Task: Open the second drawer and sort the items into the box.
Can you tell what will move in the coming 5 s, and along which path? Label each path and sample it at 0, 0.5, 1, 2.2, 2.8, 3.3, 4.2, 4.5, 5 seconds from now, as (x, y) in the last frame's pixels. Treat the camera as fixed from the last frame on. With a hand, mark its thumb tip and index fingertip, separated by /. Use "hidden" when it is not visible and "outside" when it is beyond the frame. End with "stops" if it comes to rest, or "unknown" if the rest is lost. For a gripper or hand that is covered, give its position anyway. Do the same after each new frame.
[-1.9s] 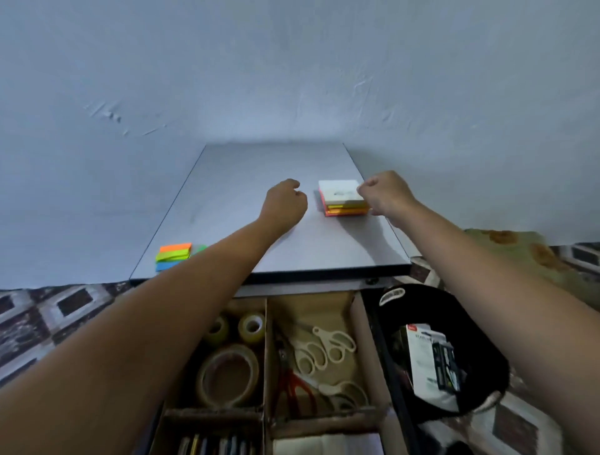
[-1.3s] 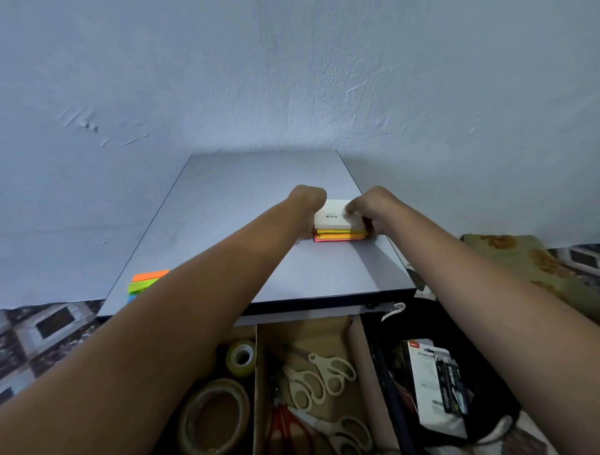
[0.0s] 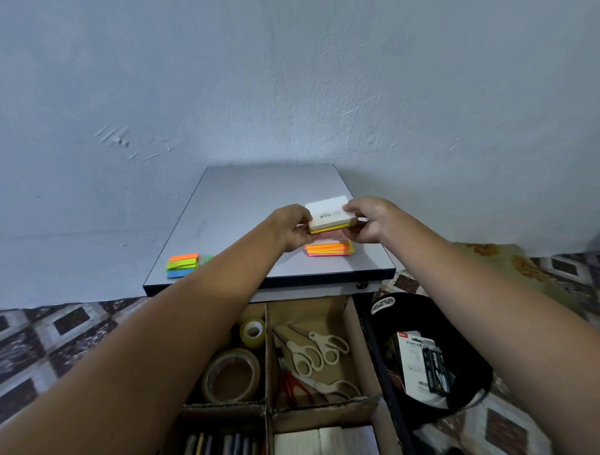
white note pad: (330, 211) (321, 244) (304, 390) outside outside outside outside outside hidden
orange sticky pad with white backing: hidden hidden (265, 375) (277, 396) (352, 434) (383, 392) (383, 408) (370, 417) (388, 402)
green sticky pad: hidden hidden hidden hidden hidden (336, 382) (334, 399) (325, 422) (335, 439)
yellow sticky pad: hidden hidden hidden hidden hidden (343, 384) (341, 398) (331, 415) (343, 397)
yellow sticky pad: hidden hidden hidden hidden hidden (350, 385) (348, 399) (336, 417) (351, 400)
left hand: (312, 223)/(315, 220) (302, 247)/(308, 247) (275, 379)/(285, 372) (260, 401)/(266, 394) (313, 424)/(313, 424) (312, 445)/(321, 448) (336, 434)/(333, 454) (327, 421)/(340, 430) outside
right hand: (341, 213)/(344, 214) (335, 241)/(342, 244) (327, 377)/(325, 377) (329, 417)/(332, 444) (356, 421)/(353, 423) (391, 384)/(386, 385) (391, 398)/(386, 401) (376, 407)/(369, 405) (395, 395)/(391, 397)

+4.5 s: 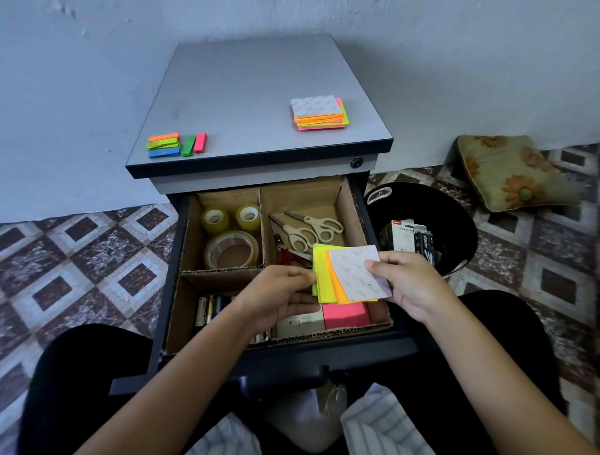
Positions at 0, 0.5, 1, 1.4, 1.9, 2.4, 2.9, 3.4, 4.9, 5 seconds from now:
orange sticky pad with white backing: (358, 273) (375, 261) (375, 259) (377, 261) (376, 264) (376, 268) (380, 263) (368, 269) (296, 322) (296, 322)
green sticky pad: (317, 278) (326, 291) (333, 303) (341, 306) (344, 307) hidden hidden hidden hidden hidden
yellow sticky pad: (322, 274) (335, 260) (334, 257) (336, 259) (334, 262) (337, 302) (343, 306) (346, 313) stops
yellow sticky pad: (327, 275) (341, 261) (341, 258) (343, 259) (342, 263) (341, 265) (344, 259) (330, 265) (289, 275) (300, 284)
left hand: (319, 275)/(330, 280) (309, 305)/(315, 305) (320, 306)/(318, 311) (315, 309)/(314, 315) (325, 307)/(317, 317) (315, 286)/(324, 297) (321, 300)/(317, 310) (316, 279)/(325, 292) (253, 279)/(259, 275) (225, 260)/(231, 257)
right hand: (364, 265)/(357, 264) (383, 255)/(379, 255) (384, 252)/(380, 252) (386, 254)/(382, 254) (383, 257)/(380, 256) (386, 261)/(380, 263) (391, 256)/(384, 259) (377, 262)/(370, 260) (310, 268)/(308, 271) (319, 277)/(318, 277)

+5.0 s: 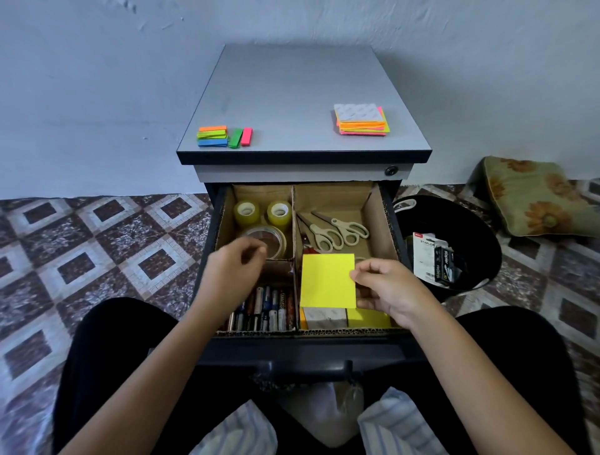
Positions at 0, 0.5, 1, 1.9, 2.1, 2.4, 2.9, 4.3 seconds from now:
yellow sticky pad: (328, 281) (323, 306) (321, 306) (324, 287) stops
orange sticky pad with white backing: (357, 114) (357, 114) (357, 114) (355, 110) (356, 109) (358, 111) (367, 116) (408, 252)
orange sticky pad with white backing: hidden hidden hidden hidden hidden hidden (355, 157) (371, 306)
pink sticky pad: hidden hidden hidden hidden hidden hidden (340, 130) (374, 254)
left hand: (262, 249)/(266, 247) (230, 234)/(211, 217) (229, 236)/(211, 215) (330, 99)/(332, 107) (335, 99)/(341, 105) (334, 102)/(341, 106) (331, 126)/(341, 121) (340, 300)/(349, 298)
right hand: (347, 275)/(348, 275) (340, 295)/(347, 298) (345, 297)/(347, 303) (390, 104)/(393, 108) (383, 102)/(390, 110) (367, 112)/(376, 106) (373, 126)/(382, 121) (411, 261)/(410, 258)

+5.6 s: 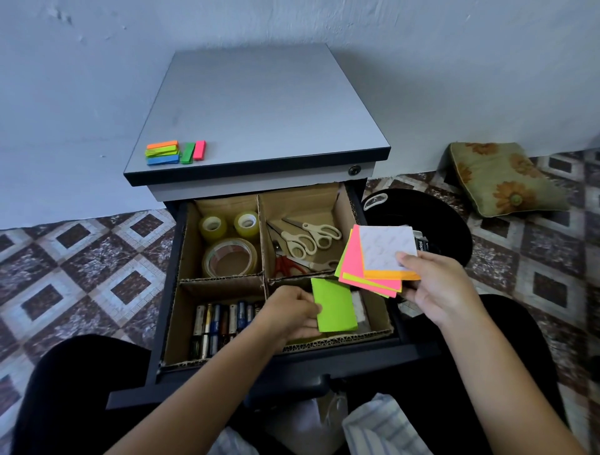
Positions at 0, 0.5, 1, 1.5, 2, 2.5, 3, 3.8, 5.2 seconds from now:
orange sticky pad with white backing: (388, 250) (385, 253) (375, 255) (355, 274) (397, 258) (387, 262) (327, 284) (297, 326) hidden
green sticky pad: (334, 305) (346, 311) (349, 326) (349, 326) (349, 326) hidden hidden hidden hidden
green sticky pad: (339, 267) (335, 269) (328, 271) (311, 281) (334, 307) (344, 313) (344, 324) (344, 324) hidden
pink sticky pad: (367, 287) (363, 291) (356, 294) (344, 317) (374, 294) (364, 299) (276, 309) (266, 306) (357, 320)
pink sticky pad: (353, 257) (348, 259) (341, 261) (329, 290) (361, 262) (351, 266) (286, 267) (302, 275) (357, 270)
yellow sticky pad: (367, 281) (362, 284) (355, 287) (345, 312) (372, 286) (362, 292) (279, 301) (275, 295) (326, 274)
left hand: (321, 307)/(319, 305) (334, 313)/(327, 312) (327, 298)/(323, 307) (320, 286)/(322, 290) (318, 306)/(322, 309) (324, 308)/(322, 311) (268, 273)/(277, 273) (275, 282)/(278, 284) (320, 289)/(327, 301)
right hand: (395, 256)/(390, 253) (391, 258)/(386, 256) (383, 259)/(378, 258) (364, 276)/(357, 277) (404, 260)/(398, 259) (395, 266)/(388, 263) (352, 283)/(344, 290) (328, 262)/(318, 281) (371, 270)/(366, 262)

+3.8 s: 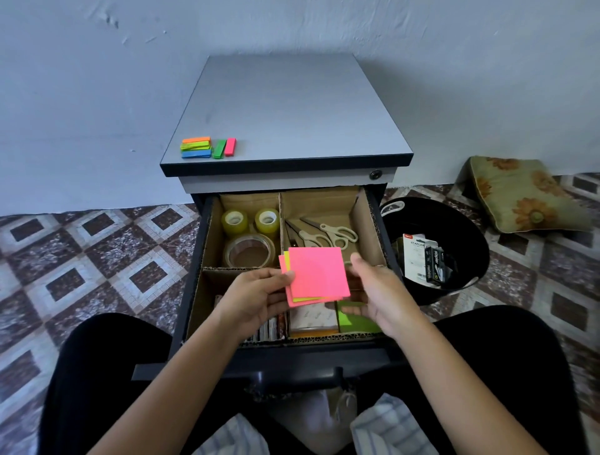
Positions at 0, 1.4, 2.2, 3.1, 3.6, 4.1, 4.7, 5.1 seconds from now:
pink sticky pad: (289, 293) (376, 313) (376, 313) (376, 313) (376, 313) hidden hidden hidden
pink sticky pad: (319, 273) (375, 272) (313, 312) (316, 317) stops
yellow sticky pad: (293, 288) (343, 272) (255, 272) (339, 299) (356, 308) stops
left hand: (294, 275)/(297, 277) (336, 286)/(343, 299) (233, 268)/(240, 269) (323, 291)/(327, 293) (329, 307)/(336, 304) (339, 299)/(341, 298) (198, 263)/(192, 249) (206, 258)/(193, 240)
right hand: (347, 260)/(336, 278) (389, 271)/(384, 263) (332, 307)/(337, 309) (395, 248)/(384, 242) (379, 248)/(384, 228) (379, 248)/(385, 229) (258, 154)/(251, 147) (235, 147)/(227, 145)

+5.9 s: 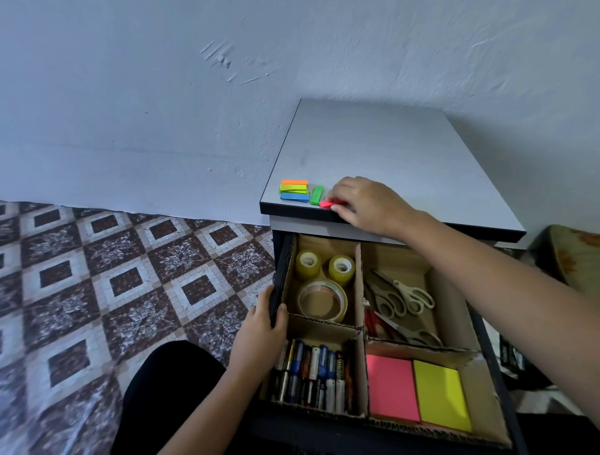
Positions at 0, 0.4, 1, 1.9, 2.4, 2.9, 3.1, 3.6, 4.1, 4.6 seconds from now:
small pink sticky tab strip: (327, 204) (328, 207) (384, 331) (377, 365) (374, 370) (374, 370) hidden hidden hidden hidden
right hand: (330, 203)/(323, 194) (339, 211)/(335, 204) (383, 326)/(377, 331) (374, 365)/(373, 370) (380, 368)/(373, 375) (330, 216)/(328, 205) (311, 207)/(319, 175) (308, 207)/(318, 188) (331, 185)/(314, 183) (323, 198)/(316, 196)

